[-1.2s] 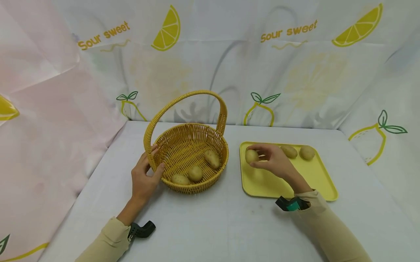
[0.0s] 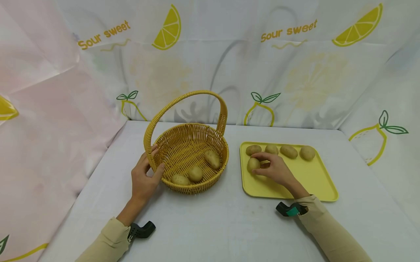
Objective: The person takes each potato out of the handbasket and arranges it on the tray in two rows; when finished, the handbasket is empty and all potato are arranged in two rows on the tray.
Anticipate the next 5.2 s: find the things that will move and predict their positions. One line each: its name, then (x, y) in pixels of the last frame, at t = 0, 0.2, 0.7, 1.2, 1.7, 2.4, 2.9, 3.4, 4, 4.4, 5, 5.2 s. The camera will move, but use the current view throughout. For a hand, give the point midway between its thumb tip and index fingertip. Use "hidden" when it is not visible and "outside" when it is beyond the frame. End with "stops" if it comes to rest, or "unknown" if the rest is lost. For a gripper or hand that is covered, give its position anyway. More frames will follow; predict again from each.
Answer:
long potato: (213, 159) (213, 159) (213, 159) (213, 159) (213, 159) (205, 161) (195, 160) (192, 159) (189, 152) (190, 146) (205, 146) (214, 150)
right hand: (249, 165) (249, 165) (250, 162) (239, 150) (207, 145) (194, 152) (190, 156) (186, 159) (183, 152) (185, 146) (200, 146) (208, 150)

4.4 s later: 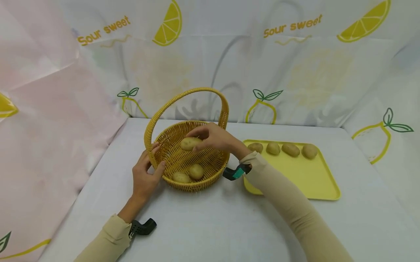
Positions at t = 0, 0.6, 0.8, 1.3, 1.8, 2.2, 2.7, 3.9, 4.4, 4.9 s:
long potato: (191, 144) (206, 144) (215, 148) (231, 148) (243, 149) (252, 148) (263, 151) (274, 162) stops
right hand: (186, 144) (201, 144) (209, 148) (226, 149) (238, 149) (248, 148) (259, 151) (270, 162) (273, 160) (253, 146)

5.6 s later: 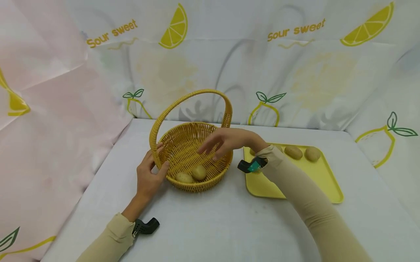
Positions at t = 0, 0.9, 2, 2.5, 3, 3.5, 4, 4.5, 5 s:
round potato: (199, 172) (200, 172) (194, 158) (192, 148) (197, 143) (204, 141) (211, 141) (221, 141) (234, 142)
right hand: (202, 156) (192, 171) (188, 160) (185, 149) (191, 145) (197, 142) (205, 142) (215, 142) (229, 142)

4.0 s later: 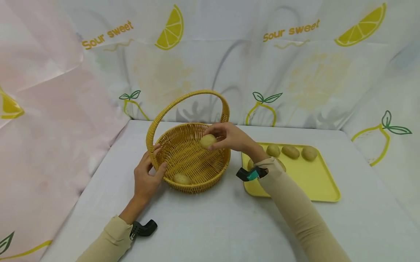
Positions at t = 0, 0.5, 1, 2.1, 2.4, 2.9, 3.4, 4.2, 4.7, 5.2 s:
round potato: (208, 142) (218, 142) (231, 143) (267, 142) (277, 144) (289, 148) (293, 154) (294, 163) stops
right hand: (202, 143) (213, 142) (226, 143) (262, 143) (273, 143) (284, 148) (288, 154) (291, 162) stops

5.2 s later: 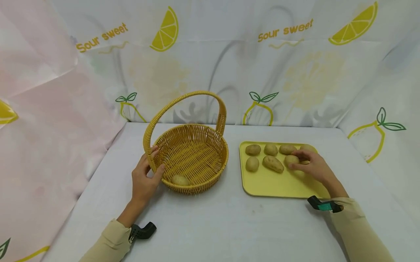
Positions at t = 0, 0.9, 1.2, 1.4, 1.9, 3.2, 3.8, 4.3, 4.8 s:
oval potato: (180, 180) (180, 180) (180, 180) (180, 180) (180, 180) (180, 180) (182, 174) (178, 168) (177, 159)
right hand: (288, 160) (258, 147) (242, 144) (228, 142) (194, 147) (173, 179) (176, 176) (173, 170) (171, 160)

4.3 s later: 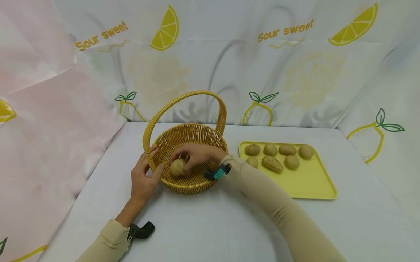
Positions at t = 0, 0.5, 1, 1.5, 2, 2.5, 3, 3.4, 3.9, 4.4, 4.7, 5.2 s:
oval potato: (178, 168) (177, 158) (180, 154) (191, 152) (204, 151) (215, 151) (227, 152) (235, 154) (246, 153) (257, 152) (265, 154) (275, 154)
right hand: (172, 169) (170, 160) (174, 155) (185, 153) (198, 152) (209, 152) (221, 153) (228, 155) (240, 154) (253, 153) (260, 154) (268, 154)

